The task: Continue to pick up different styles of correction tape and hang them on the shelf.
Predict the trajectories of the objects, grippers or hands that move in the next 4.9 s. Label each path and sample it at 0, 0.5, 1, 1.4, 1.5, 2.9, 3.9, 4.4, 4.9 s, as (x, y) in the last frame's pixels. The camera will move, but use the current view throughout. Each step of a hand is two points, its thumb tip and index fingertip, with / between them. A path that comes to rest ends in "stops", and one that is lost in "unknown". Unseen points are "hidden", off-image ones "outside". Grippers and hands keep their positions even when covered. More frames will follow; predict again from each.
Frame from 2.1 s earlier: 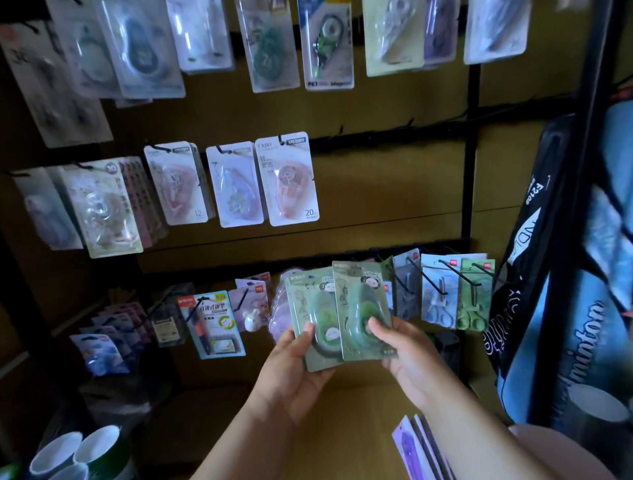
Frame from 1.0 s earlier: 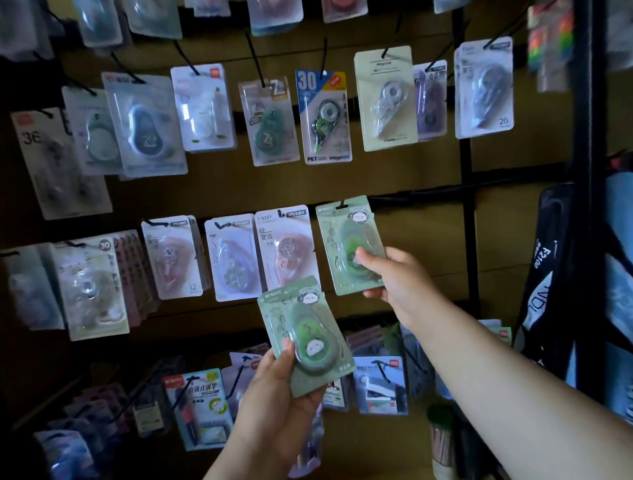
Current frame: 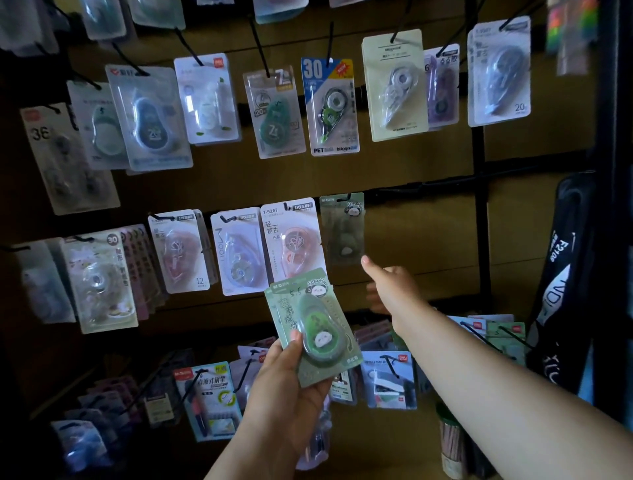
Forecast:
green correction tape pack: (315, 328) (328, 323) (343, 303) (361, 234) (358, 237) (348, 235) hidden hidden hidden
green panda correction tape pack: hidden (281, 306) (297, 317) (309, 317) (309, 318) (325, 309) (356, 236) (351, 232) (349, 232)
left hand: (299, 329)/(311, 319) (305, 321)/(321, 313) (291, 332)/(311, 321) (295, 334)/(310, 326) (295, 334)/(311, 326) (304, 326)/(323, 322) (310, 370)/(317, 374) (309, 375)/(317, 376) (315, 377)/(322, 378)
right hand: (362, 254)/(367, 279) (328, 319)/(337, 326) (343, 300)/(350, 303) (362, 228)/(367, 238) (358, 229)/(363, 240) (322, 313)/(327, 315) (355, 228)/(356, 239) (350, 228)/(361, 242) (360, 239)/(368, 257)

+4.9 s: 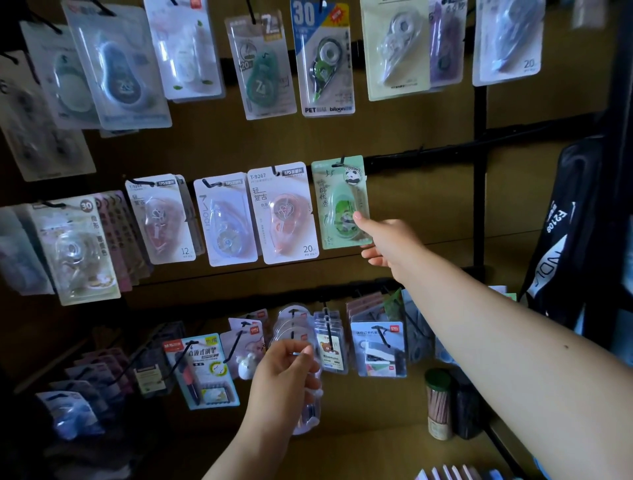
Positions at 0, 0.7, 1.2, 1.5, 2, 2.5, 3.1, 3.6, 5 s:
purple correction tape pack: hidden outside outside outside outside outside outside outside (353, 470)
left hand: (306, 346)/(312, 348) (300, 374)/(305, 378) (319, 422)/(327, 423) (357, 434)/(360, 438) (387, 465)/(392, 470) outside outside outside outside
right hand: (354, 207)/(361, 227) (362, 258)/(366, 272) (373, 349)/(378, 362) (386, 389)/(399, 406) (431, 451)/(445, 466) outside outside outside outside

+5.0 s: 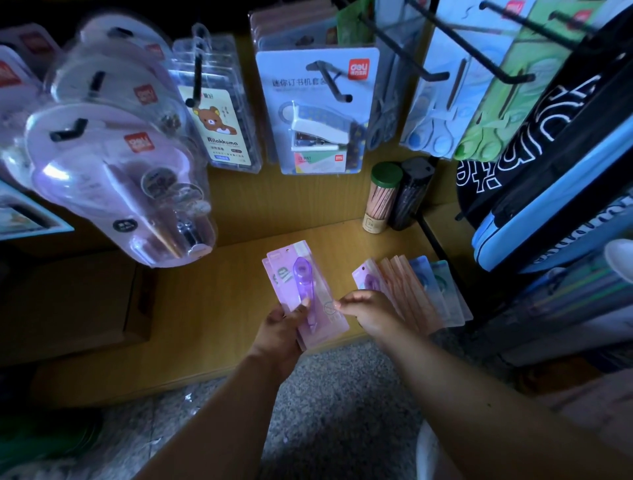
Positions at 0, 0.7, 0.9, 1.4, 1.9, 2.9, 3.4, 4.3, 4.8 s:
purple correction tape pack: (276, 283) (281, 297) (275, 300) (251, 290) (262, 280) (272, 220) (190, 91) hidden outside
purple correction tape pack: (308, 295) (310, 310) (304, 312) (280, 298) (281, 282) (316, 217) (332, 132) hidden hidden
purple correction tape pack: (371, 287) (376, 302) (370, 293) (324, 276) (327, 290) (454, 266) hidden hidden hidden
left hand: (309, 302)/(318, 296) (312, 314)/(318, 309) (308, 315)/(313, 310) (294, 306)/(294, 297) (312, 317)/(316, 303) (335, 285)/(362, 236) (407, 206)/(368, 87) unknown
right hand: (332, 304)/(336, 309) (397, 302)/(414, 305) (392, 297)/(400, 301) (349, 286)/(351, 291) (350, 297)/(365, 314) (434, 269)/(415, 254) (590, 40)/(563, 57) unknown

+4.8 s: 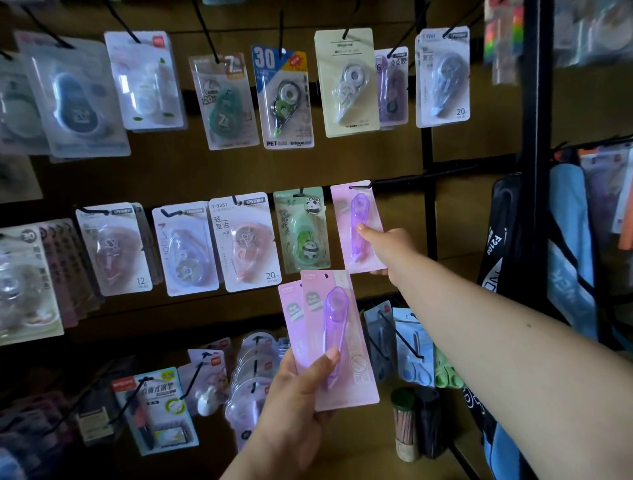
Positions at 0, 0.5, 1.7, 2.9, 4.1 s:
purple correction tape pack: (296, 330) (299, 333) (323, 350) (339, 326) (373, 234)
purple correction tape pack: (337, 339) (347, 343) (382, 239) (360, 236) (360, 236)
left hand: (342, 361)/(334, 335) (345, 358)/(340, 334) (334, 360)/(331, 341) (349, 333)/(350, 320) (333, 357)/(333, 363)
right hand: (356, 220)/(369, 236) (345, 302)/(347, 325) (377, 224)/(376, 240) (332, 309)/(334, 323) (366, 221)/(369, 234)

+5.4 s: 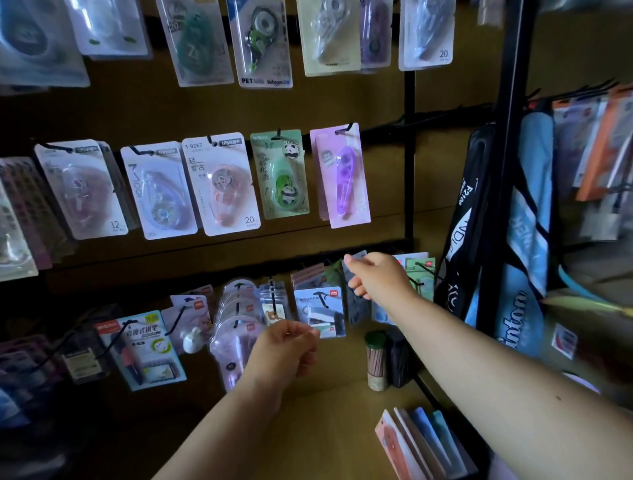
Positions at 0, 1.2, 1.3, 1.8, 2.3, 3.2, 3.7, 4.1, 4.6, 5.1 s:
orange correction tape pack: (396, 448) (396, 448) (396, 448) (395, 439) (351, 423) (335, 432) (318, 407) (320, 410) (322, 413) (317, 416)
orange correction tape pack: (410, 443) (410, 443) (410, 443) (410, 443) (410, 443) (373, 419) (341, 424) (343, 431) (345, 435) (340, 436)
orange correction tape pack: (421, 442) (421, 442) (421, 442) (421, 442) (421, 442) (421, 442) (421, 442) (400, 445) (403, 451) (394, 428)
left hand: (315, 330)/(314, 336) (366, 420)/(361, 422) (367, 426)/(362, 428) (365, 457)/(360, 456) (358, 444)/(356, 447) (338, 438)/(337, 438) (336, 425)/(341, 427) (345, 433)/(345, 432) stops
right hand: (346, 254)/(351, 272) (404, 403)/(411, 418) (406, 411)/(412, 425) (410, 453)/(423, 460) (371, 444)/(370, 444) (392, 432)/(393, 437) (360, 437)/(363, 438) (412, 432)/(422, 451) (423, 465)/outside (414, 449)/(417, 445)

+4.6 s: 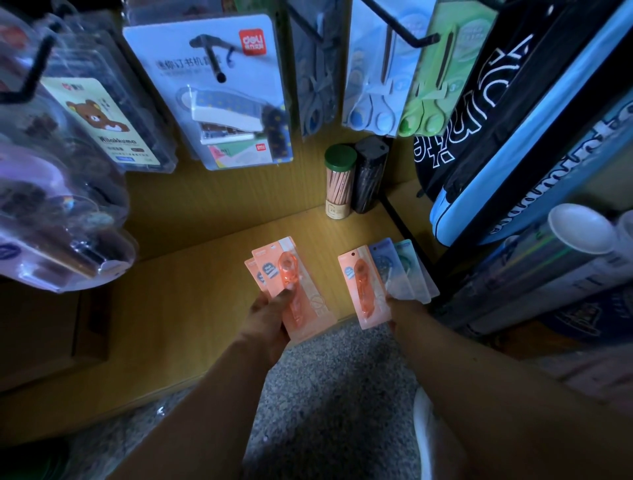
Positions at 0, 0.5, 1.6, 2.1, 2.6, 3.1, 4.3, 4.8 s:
orange correction tape pack: (257, 276) (249, 284) (154, 370) hidden hidden hidden hidden hidden
orange correction tape pack: (294, 290) (288, 295) (217, 328) (151, 386) hidden hidden hidden hidden
orange correction tape pack: (364, 287) (359, 275) (293, 317) (312, 385) hidden hidden hidden hidden
left hand: (296, 288)/(295, 281) (293, 290)/(290, 284) (273, 330)/(274, 298) (273, 372)/(261, 281) unknown
right hand: (384, 295)/(391, 305) (379, 287)/(384, 286) (361, 335)/(349, 331) (292, 370)/(320, 323) (458, 155)/(440, 130) unknown

